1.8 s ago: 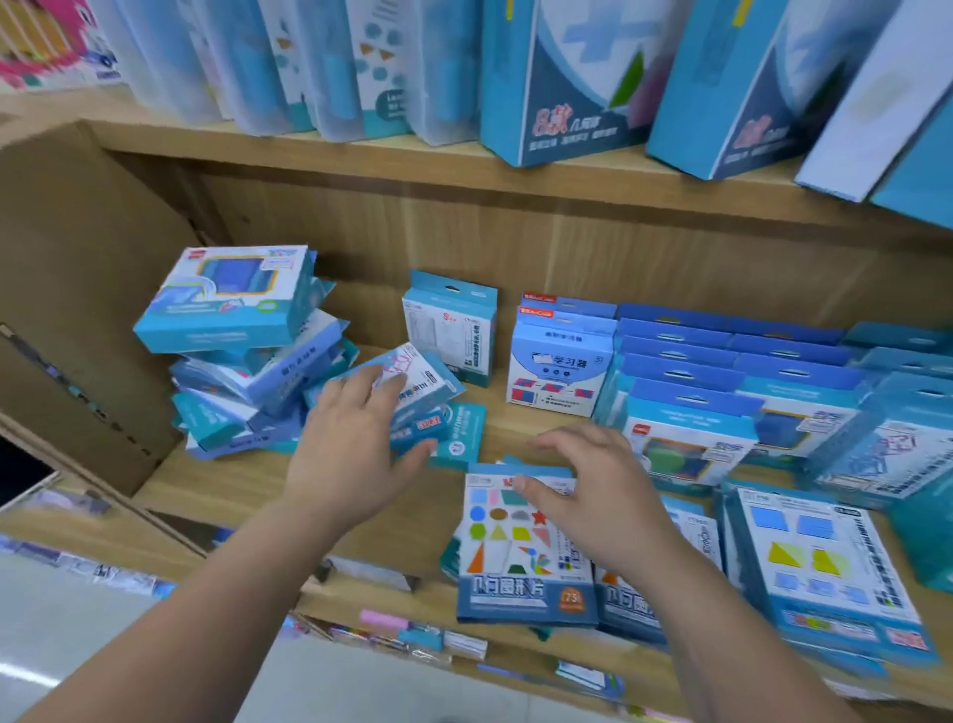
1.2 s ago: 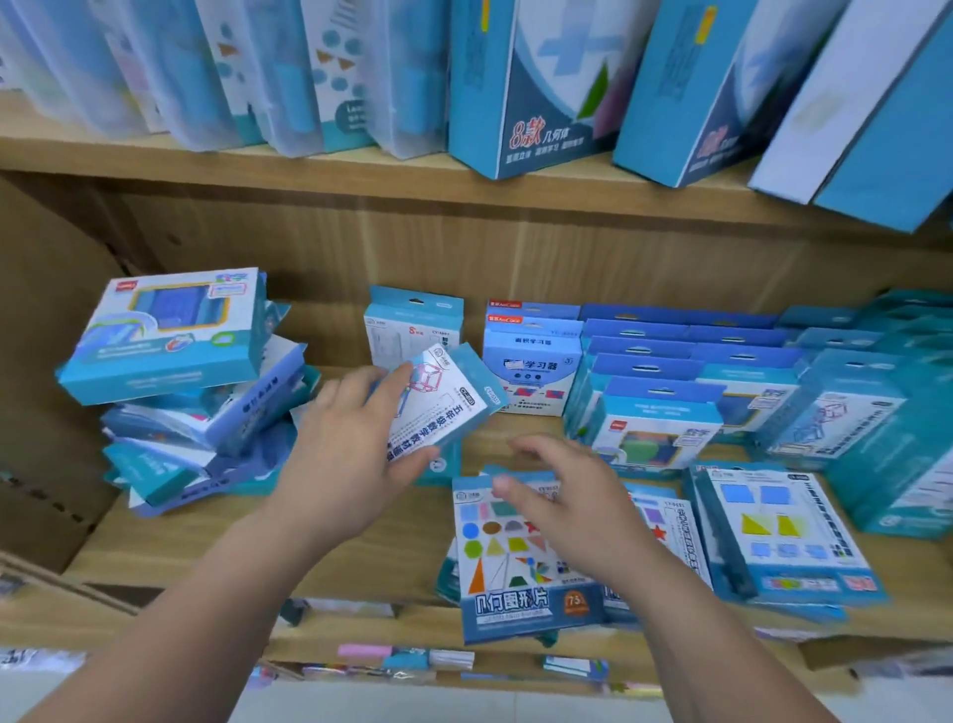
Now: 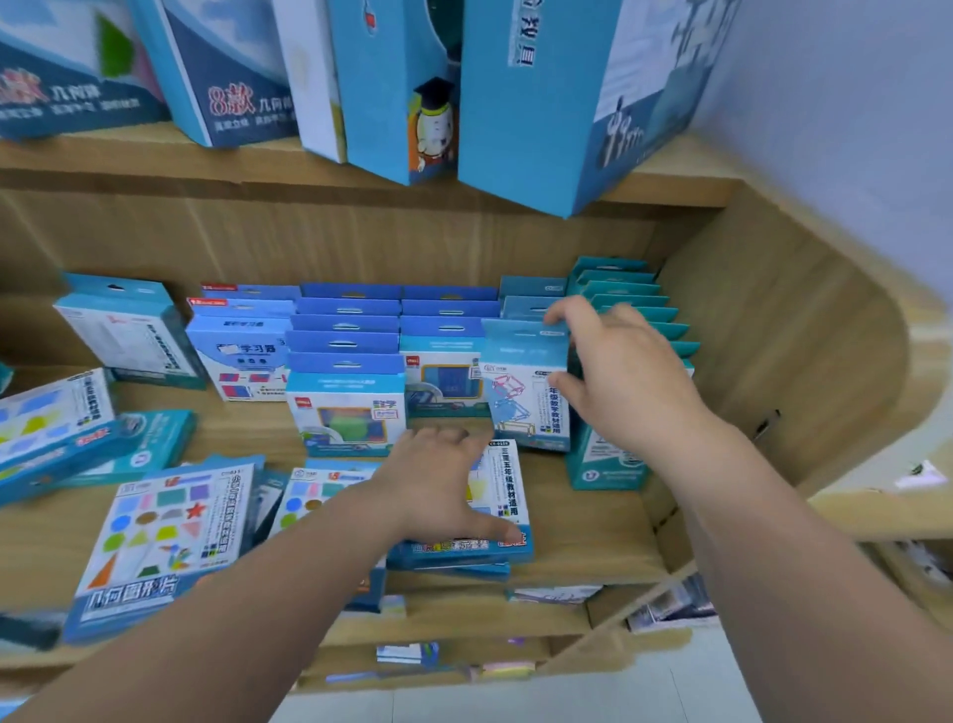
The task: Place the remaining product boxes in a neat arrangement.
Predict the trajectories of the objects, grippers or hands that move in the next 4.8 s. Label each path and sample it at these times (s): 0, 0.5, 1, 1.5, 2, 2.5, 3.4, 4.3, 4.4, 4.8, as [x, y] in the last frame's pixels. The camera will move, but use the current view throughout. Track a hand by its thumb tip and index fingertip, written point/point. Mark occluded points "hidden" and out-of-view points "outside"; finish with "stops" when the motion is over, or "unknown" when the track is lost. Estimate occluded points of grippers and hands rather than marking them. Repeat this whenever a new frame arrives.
Deli math box with blue window: outside outside outside outside outside outside [296, 362] [435, 351] stops
teal box with yellow triangles: hidden hidden hidden hidden hidden outside outside [27, 421] stops
left hand: [520, 536]/[491, 422] [517, 550]/[490, 433] [387, 454]/[372, 398] outside outside outside [5, 469]/outside [363, 423]/[365, 365] [340, 420]/[351, 377] [312, 409]/[323, 374]
right hand: [548, 371]/[551, 314] [573, 383]/[577, 335] [396, 380]/[410, 347] outside outside outside [315, 348]/[318, 315] [441, 328]/[452, 297] [438, 322]/[454, 296] [464, 339]/[467, 289]

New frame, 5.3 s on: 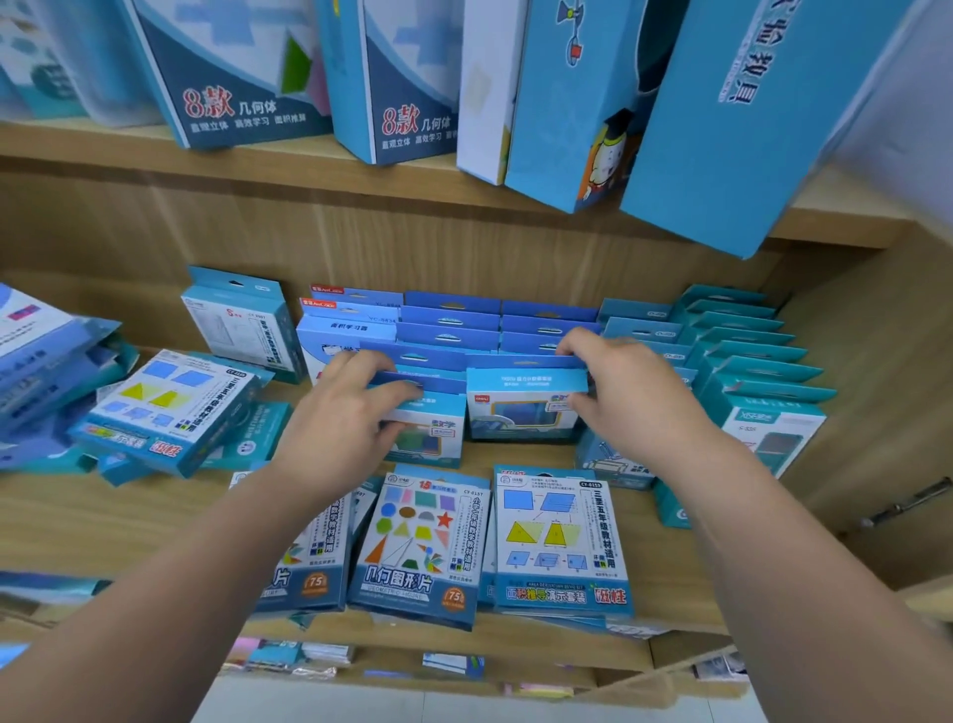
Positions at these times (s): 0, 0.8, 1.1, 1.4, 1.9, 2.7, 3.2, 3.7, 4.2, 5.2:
Deli math box with blue window: [526, 398] [543, 407] stops
teal box with yellow triangles: [167, 408] [167, 408] [167, 408] [167, 408] [167, 408] [159, 385] [170, 391] [151, 399] [112, 370] [59, 382]
teal box with yellow triangles: [558, 541] [558, 541] [558, 541] [558, 541] [556, 544] [569, 541] [431, 434] [282, 413] [241, 416] [164, 424]
white and teal function graph box: [243, 323] [243, 323] [243, 323] [243, 323] [243, 323] [243, 323] [243, 323] [243, 323] [243, 323] [230, 281]
left hand: [395, 420]/[409, 387] [449, 422]/[389, 320] [451, 423]/[389, 318] [330, 468]/[300, 418] [348, 556]/[272, 474] [254, 431]/[215, 383] [209, 423]/[175, 346] [186, 428]/[153, 327] [136, 378]/[145, 351] [115, 406]/[97, 368]
right hand: [567, 392]/[561, 353] [573, 400]/[585, 358] [538, 419]/[552, 384] [440, 484]/[449, 452] [489, 582]/[512, 461] [492, 522]/[542, 413] [368, 394]/[400, 316] [242, 371]/[272, 310] [208, 383]/[242, 318] [237, 267]/[262, 222]

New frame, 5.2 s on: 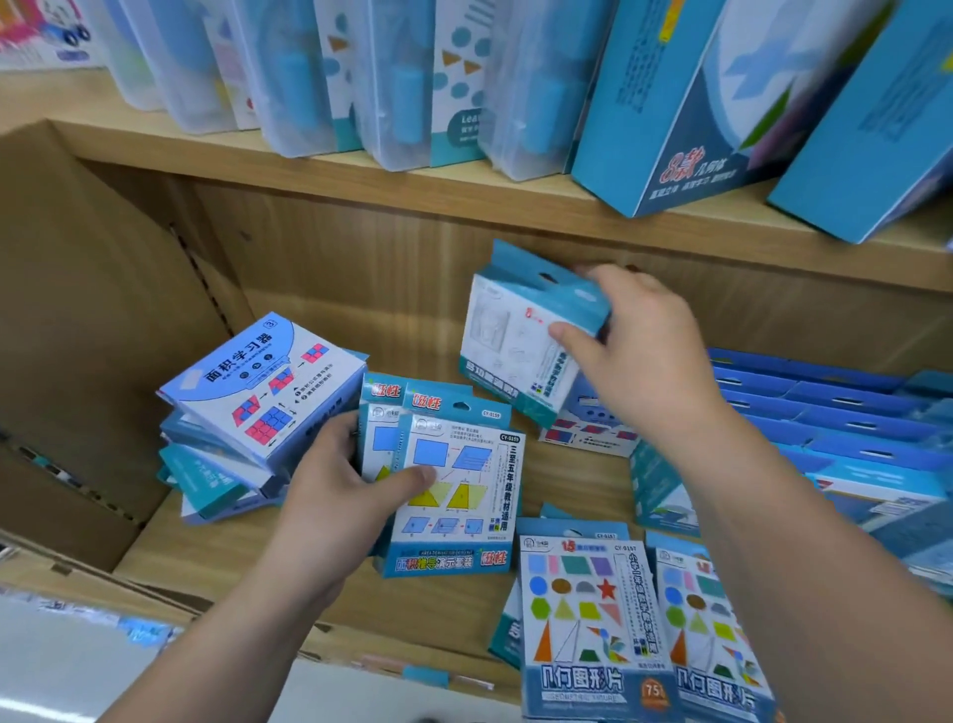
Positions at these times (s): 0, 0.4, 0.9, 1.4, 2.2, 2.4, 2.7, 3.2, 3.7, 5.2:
teal box with yellow triangles: [433, 514] [433, 514] [433, 514] [433, 514] [415, 445] [413, 448] [404, 457] [402, 467] [398, 460] [496, 405]
teal box with yellow triangles: [387, 447] [410, 412] [410, 358] [460, 332] [456, 322] [453, 326] [448, 330] [477, 324] [497, 321] [497, 321]
teal box with yellow triangles: [451, 484] [476, 463] [490, 390] [514, 389] [492, 367] [492, 369] [483, 369] [490, 385] [489, 348] [489, 348]
white and teal function graph box: [529, 334] [648, 504] [584, 595] stops
tall green-teal geometry box: [491, 480] [491, 480] [491, 480] [491, 480] [491, 480] [491, 480] [491, 480] [491, 480] [491, 480] [460, 504]
left hand: [427, 472]/[399, 425] [461, 447]/[426, 396] [474, 373]/[428, 348] [485, 398]/[457, 328] [459, 496]/[437, 424] [439, 514]/[432, 447] [420, 531]/[421, 465] [422, 527]/[419, 467] [419, 509]/[383, 489] [446, 537]/[440, 459]
right hand: [556, 324]/[577, 273] [693, 452]/[688, 410] [632, 535]/[623, 487] [551, 400]/[573, 267] [497, 377]/[527, 297] [502, 378]/[525, 299] [497, 385]/[513, 302] [507, 390]/[514, 309] [446, 409]/[469, 378] [525, 408]/[536, 374]

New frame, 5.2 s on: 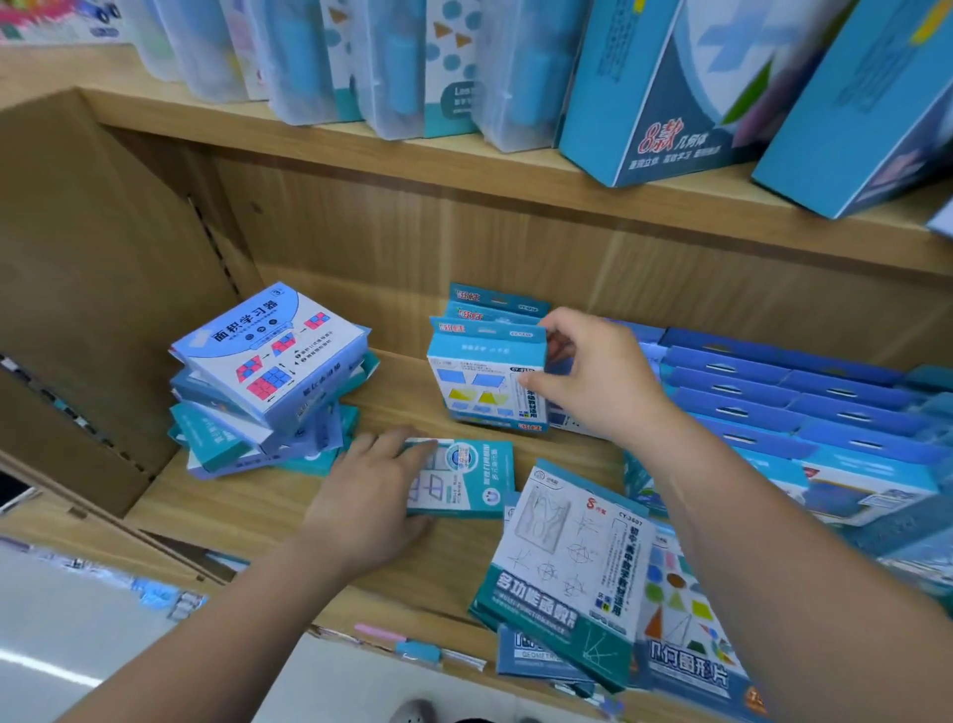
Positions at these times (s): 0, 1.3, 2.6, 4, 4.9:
tall green-teal geometry box: [454, 477] [479, 346] outside outside outside
blue and white area learner box: [272, 353] [272, 353] [272, 353] [272, 353] [297, 344]
left hand: [438, 505]/[436, 431] [454, 396]/[456, 271] outside [887, 617]/[871, 580] [326, 381]/[246, 317]
right hand: [519, 383]/[531, 351] [501, 357]/[506, 338] outside outside [439, 426]/[445, 398]

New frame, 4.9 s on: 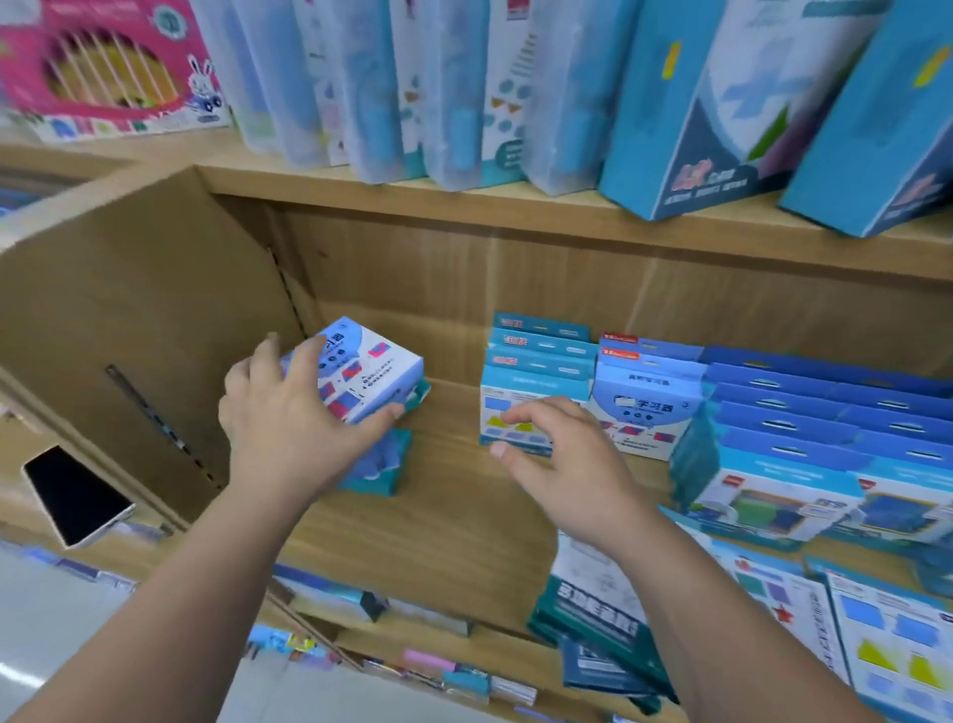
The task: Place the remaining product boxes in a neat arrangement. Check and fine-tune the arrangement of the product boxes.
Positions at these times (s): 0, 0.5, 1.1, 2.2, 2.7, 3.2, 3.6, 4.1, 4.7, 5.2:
white and teal function graph box: [596, 604] [596, 604] [596, 604] [596, 604] [625, 579] [578, 514] [481, 348] [366, 309] [347, 326] [347, 326]
blue and white area learner box: [357, 373] [401, 367] [658, 388] [642, 413] [589, 393] stops
blue box with colorful shapes: hidden hidden [343, 380] [343, 380] [343, 380] [343, 380] [343, 380] [341, 399] [320, 398] [339, 407]
left hand: [392, 403]/[319, 348] [395, 440]/[349, 308] [602, 460]/[584, 331] [529, 416]/[524, 379] [613, 553]/[603, 516] [550, 506]/[552, 446] [376, 385]/[347, 336] [363, 428]/[346, 356] [336, 445]/[303, 378] [339, 449]/[299, 382]
right hand: [496, 442]/[499, 417] [480, 379]/[485, 362] [689, 345]/[697, 316] [670, 401]/[690, 370] [650, 534]/[675, 499] [592, 493]/[621, 470] [507, 349]/[521, 315] [387, 305]/[394, 271] [380, 316]/[382, 295] [368, 402]/[415, 385]

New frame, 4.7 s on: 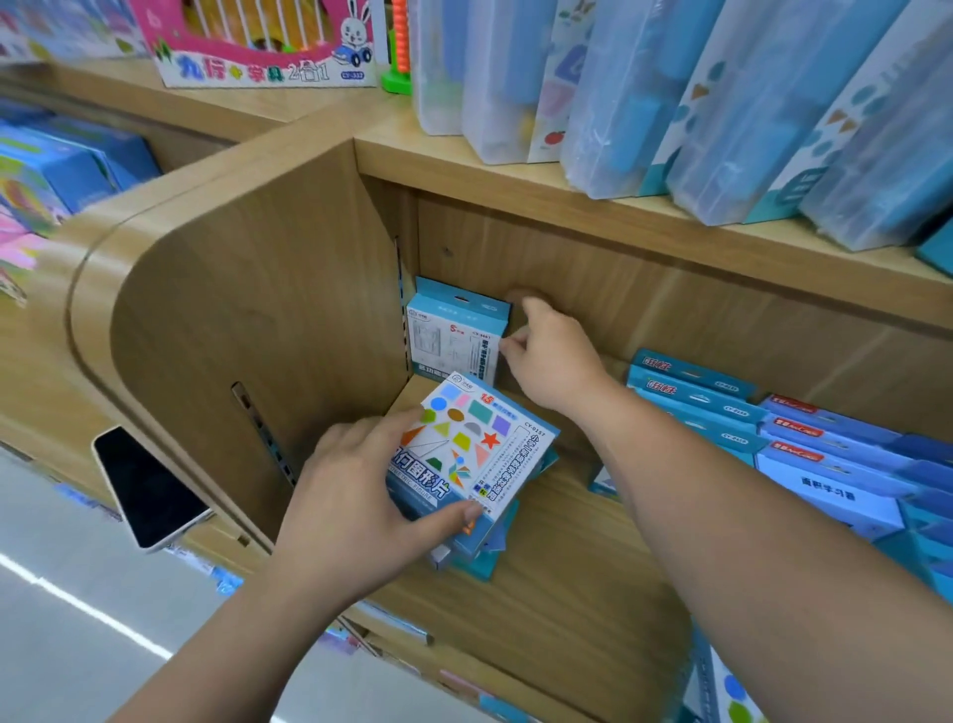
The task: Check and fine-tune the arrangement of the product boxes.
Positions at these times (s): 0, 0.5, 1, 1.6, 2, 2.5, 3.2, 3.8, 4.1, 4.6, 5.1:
blue box with colorful shapes: [469, 450] [478, 454] [565, 430] [865, 560] [900, 523] [646, 395] [549, 377] [581, 368] stops
blue and white area learner box: hidden hidden [478, 516] [478, 516] [468, 495] [484, 457] [460, 478] [560, 433] [783, 520] outside outside
left hand: [480, 508]/[428, 406] [487, 517]/[420, 408] [527, 463]/[478, 370] [790, 553]/[804, 497] [641, 516]/[580, 456] [508, 488]/[493, 440] [476, 494]/[416, 410] [531, 422]/[519, 383] [684, 467]/[693, 451] outside outside
right hand: [505, 335]/[506, 308] [501, 446]/[538, 422] [592, 422]/[624, 393] [910, 580]/outside [939, 546]/outside [685, 399]/[695, 348] [587, 370]/[600, 345] [618, 426]/[624, 401] [820, 513]/[830, 494] outside outside

